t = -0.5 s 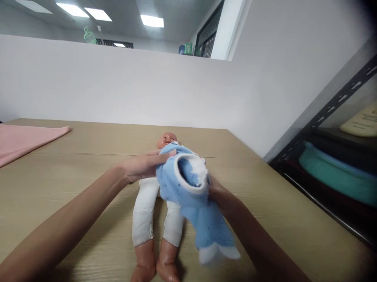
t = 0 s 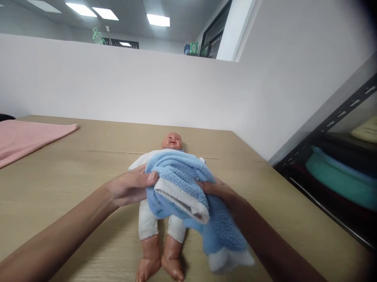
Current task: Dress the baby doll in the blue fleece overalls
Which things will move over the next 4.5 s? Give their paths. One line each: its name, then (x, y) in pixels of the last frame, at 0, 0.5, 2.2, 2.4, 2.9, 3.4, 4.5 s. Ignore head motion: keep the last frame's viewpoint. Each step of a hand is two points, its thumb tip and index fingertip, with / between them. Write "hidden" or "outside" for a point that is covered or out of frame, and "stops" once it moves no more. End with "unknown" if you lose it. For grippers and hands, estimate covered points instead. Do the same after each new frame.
blue fleece overalls: (187, 196) (176, 218) (163, 236) (162, 233) (163, 217) (166, 202) (174, 205)
left hand: (164, 174)/(183, 180) (172, 232)/(172, 196) (151, 222)/(150, 215) (150, 224)/(149, 222) (150, 220)/(152, 204) (149, 204)/(154, 201) (149, 182)/(155, 184)

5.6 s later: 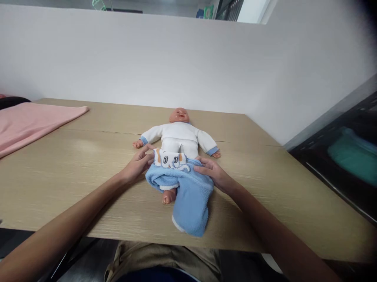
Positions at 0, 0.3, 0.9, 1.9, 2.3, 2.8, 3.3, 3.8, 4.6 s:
right hand: (193, 167)/(190, 165) (194, 168)/(190, 164) (192, 164)/(190, 163) (196, 185)/(191, 181) (201, 174)/(191, 172) (197, 182)/(183, 171) (201, 183)/(185, 171) (212, 195)/(200, 184) (204, 175)/(205, 172)

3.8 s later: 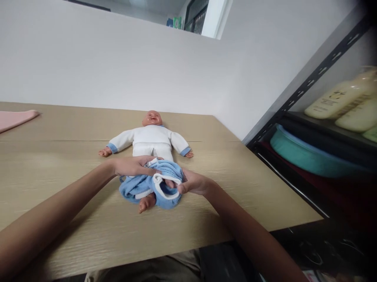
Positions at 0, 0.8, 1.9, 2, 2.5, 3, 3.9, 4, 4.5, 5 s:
blue fleece overalls: (154, 183) (161, 183) (156, 195) (157, 195) (153, 187) (154, 185) (152, 184) (153, 180) (153, 175) (152, 173)
left hand: (163, 175)/(163, 174) (165, 175)/(167, 169) (157, 188)/(172, 167) (158, 187)/(173, 166) (162, 177)/(154, 178) (156, 175)/(156, 166) (128, 186)/(129, 184) (131, 175)/(131, 178) (130, 169)/(129, 171) (133, 167)/(134, 163)
right hand: (179, 196)/(170, 186) (175, 176)/(176, 172) (166, 196)/(174, 183) (166, 196)/(176, 181) (172, 185)/(169, 182) (179, 190)/(177, 176) (170, 167)/(173, 173) (173, 161)/(174, 167) (171, 161)/(172, 164) (166, 153)/(167, 159)

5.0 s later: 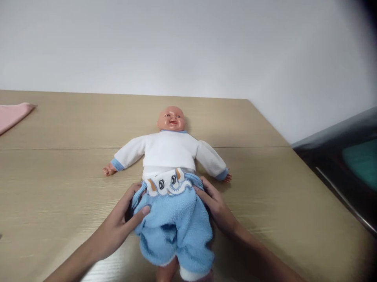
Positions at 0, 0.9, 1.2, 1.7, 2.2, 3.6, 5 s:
blue fleece overalls: (173, 215) (172, 199) (172, 204) (177, 212) (179, 207) (177, 210) (174, 204)
baby doll: (170, 171) (171, 169) (171, 173) (176, 183) (176, 181) stops
left hand: (147, 205)/(148, 191) (151, 167)/(148, 171) (146, 169)/(148, 171) (154, 179)/(150, 179) (155, 173)/(154, 173) (142, 167)/(145, 169) (130, 155)/(135, 158)
right hand: (192, 185)/(191, 188) (192, 164)/(194, 167) (201, 176)/(199, 175) (201, 179)/(205, 185) (201, 172)/(198, 173) (152, 151)/(146, 149) (147, 164)/(156, 166)

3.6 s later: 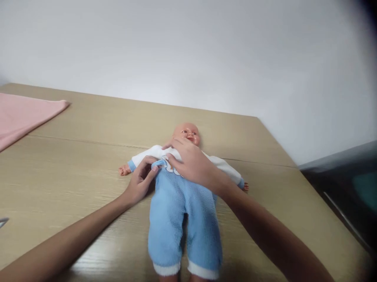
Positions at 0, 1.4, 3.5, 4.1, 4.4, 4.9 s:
blue fleece overalls: (184, 208) (180, 203) (182, 198) stops
baby doll: (183, 184) (183, 181) (184, 178) stops
left hand: (157, 165)/(159, 168) (148, 154)/(150, 157) unknown
right hand: (168, 152)/(162, 150) (162, 163)/(169, 166) (178, 153)/(180, 150) (188, 150)/(189, 152) (185, 152)/(184, 149) (224, 174)/(221, 162)

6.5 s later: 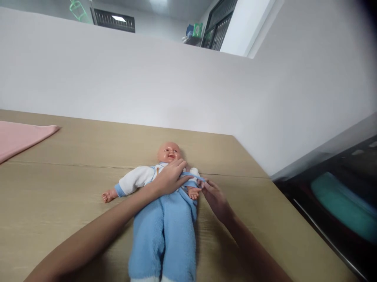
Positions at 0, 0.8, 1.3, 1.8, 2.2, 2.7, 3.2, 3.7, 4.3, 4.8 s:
left hand: (192, 176)/(188, 174) (185, 169)/(184, 170) (178, 167)/(182, 166) (176, 169)/(182, 168) (179, 168)/(182, 169) (182, 168)/(183, 168) (183, 168)/(185, 168) (148, 187)/(149, 184) (148, 187)/(144, 198) (148, 188)/(144, 198)
right hand: (204, 182)/(201, 188) (194, 170)/(189, 175) unknown

